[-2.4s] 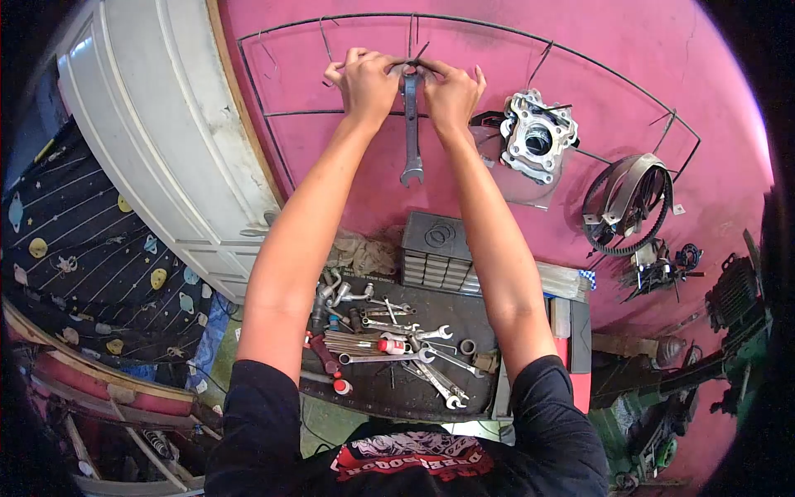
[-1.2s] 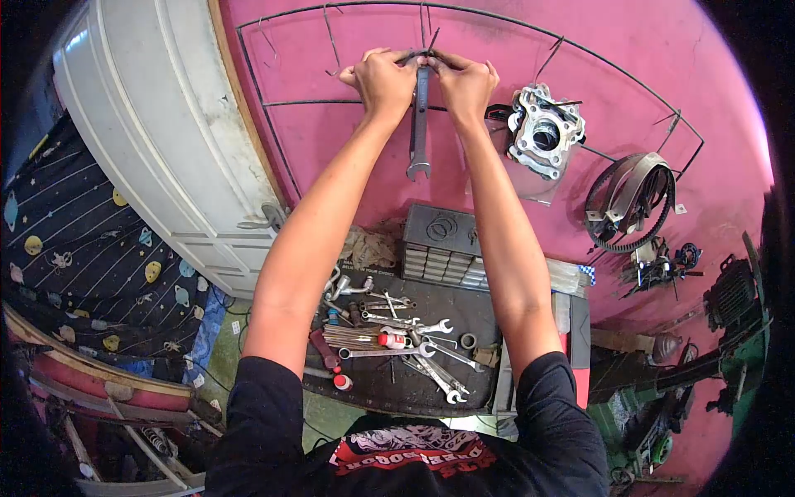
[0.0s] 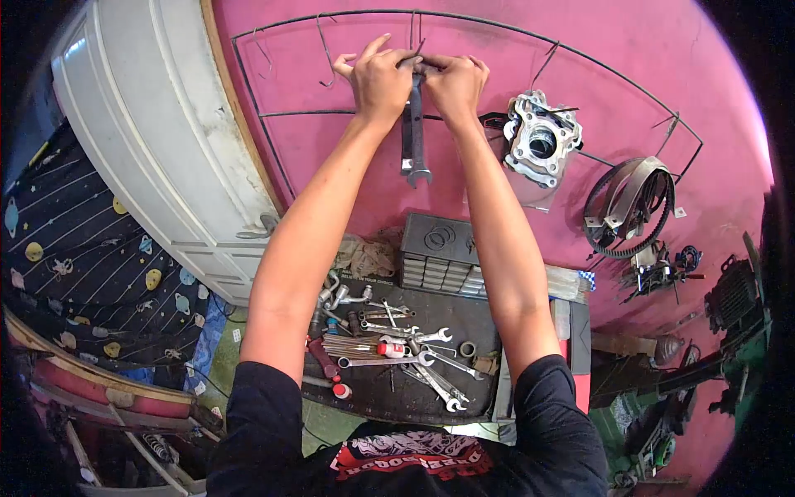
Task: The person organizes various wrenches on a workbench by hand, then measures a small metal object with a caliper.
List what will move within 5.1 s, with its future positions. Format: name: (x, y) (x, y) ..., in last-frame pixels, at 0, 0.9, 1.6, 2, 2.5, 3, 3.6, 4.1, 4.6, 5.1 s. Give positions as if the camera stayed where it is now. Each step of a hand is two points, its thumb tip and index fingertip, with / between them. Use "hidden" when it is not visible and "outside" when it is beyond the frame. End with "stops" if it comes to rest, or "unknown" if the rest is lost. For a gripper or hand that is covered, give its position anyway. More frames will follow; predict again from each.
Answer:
dull steel wrench: (417, 128) (425, 183) hidden hidden hidden hidden hidden hidden hidden hidden
large shiny combination wrench: (386, 362) (386, 362) (386, 362) (390, 360) (396, 362) (449, 374) (489, 385) (483, 386) stops
brown piece of sandpaper: (486, 364) (486, 364) (486, 364) (486, 364) (486, 364) (486, 364) (486, 364) (488, 360) (504, 381) (493, 383)
left hand: (415, 57)/(416, 57) (443, 153)/(449, 141) (389, 365)/(396, 361) (373, 364)/(381, 358) (376, 373)/(385, 363) (426, 383)/(431, 376) (472, 384)/(473, 381) (472, 370)/(477, 362) (497, 389)/(498, 384) (483, 391)/(488, 386)
right hand: (419, 62)/(422, 55) (442, 150)/(443, 128) (420, 367)/(415, 355) (414, 364)/(405, 357) (418, 371)/(410, 364) (472, 381)/(464, 375) (507, 386)/(505, 376) (490, 370)/(486, 361) (510, 392)/(508, 381) (500, 395)/(496, 382)

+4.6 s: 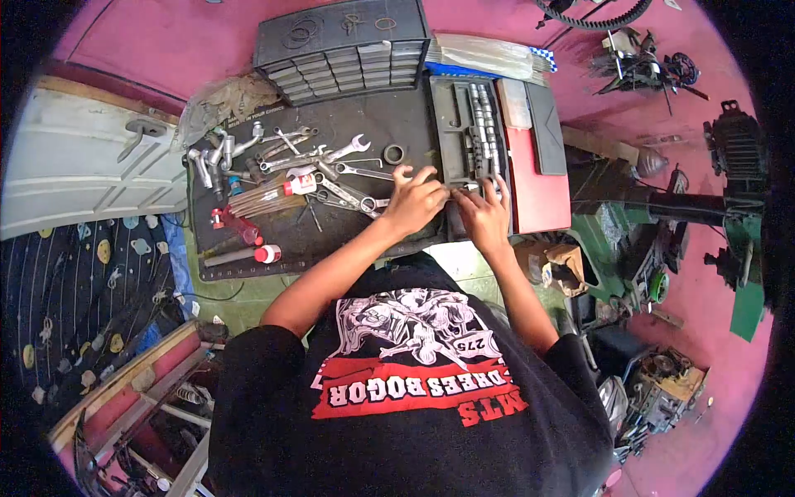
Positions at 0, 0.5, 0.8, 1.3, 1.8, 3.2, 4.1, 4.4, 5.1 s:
large shiny combination wrench: (435, 200) (435, 200) (435, 200) (372, 192) (373, 193) (383, 188) (414, 189) (408, 188) (417, 193)
brown piece of sandpaper: (450, 190) (437, 194) (427, 195) (394, 198) (385, 196) (394, 193) (440, 187) (425, 188) (384, 189)
left hand: (443, 201)/(444, 195) (426, 206)/(432, 199) (414, 209)/(421, 200) (379, 208)/(382, 203) (358, 194)/(364, 189) (370, 208)/(370, 201) (383, 200)/(388, 195) (372, 196)/(378, 189) (369, 195)/(371, 191)
right hand: (461, 205)/(455, 190) (450, 209)/(441, 192) (444, 208)/(433, 195) (407, 209)/(396, 199) (396, 203)/(387, 192) (401, 214)/(399, 190) (451, 196)/(440, 186) (438, 198)/(424, 185) (398, 196)/(385, 185)

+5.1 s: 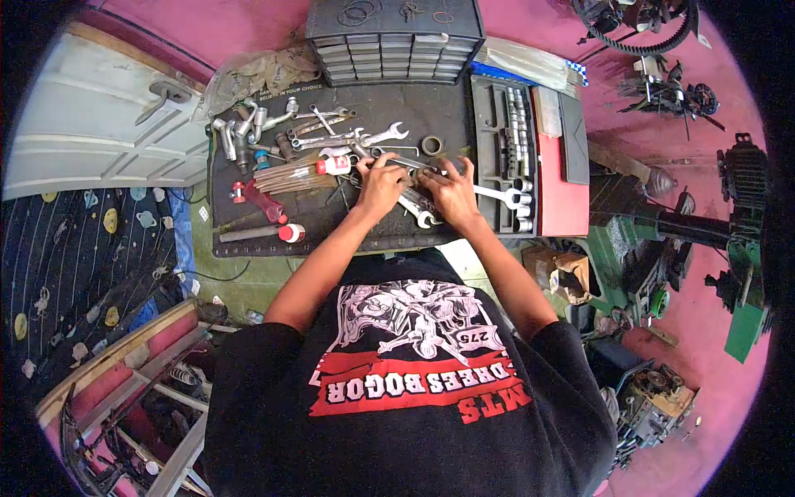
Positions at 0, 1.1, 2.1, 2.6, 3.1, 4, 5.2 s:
brown piece of sandpaper: (420, 179) (419, 177) (419, 176) (419, 173) (464, 185) (430, 179) (444, 186)
right hand: (432, 187)/(421, 175) (429, 189)/(418, 176) (435, 185)/(423, 174) (430, 186)/(417, 174) (471, 196)/(463, 187) (436, 185)/(431, 178) (454, 194)/(445, 182)

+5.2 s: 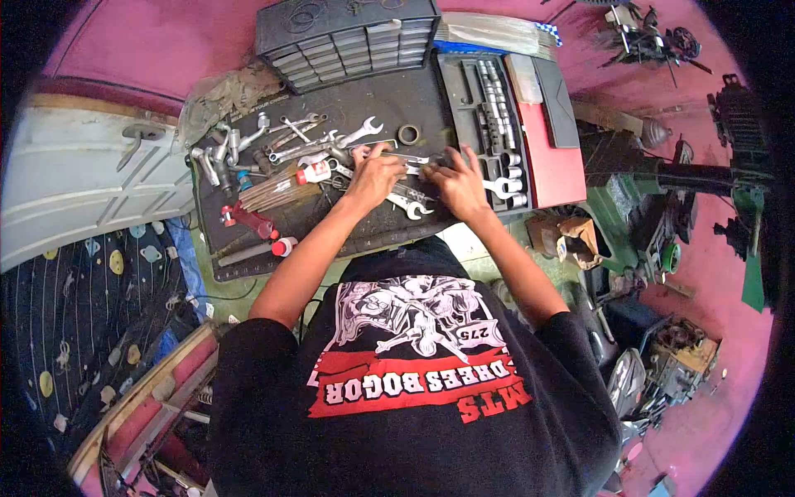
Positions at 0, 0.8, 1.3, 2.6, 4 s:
brown piece of sandpaper: (427, 174) (425, 172) (414, 170) (483, 188) (415, 172)
right hand: (439, 181)/(428, 170) (437, 182)/(425, 170) (422, 180)/(412, 168) (493, 202)/(483, 184) (422, 185)/(412, 170)

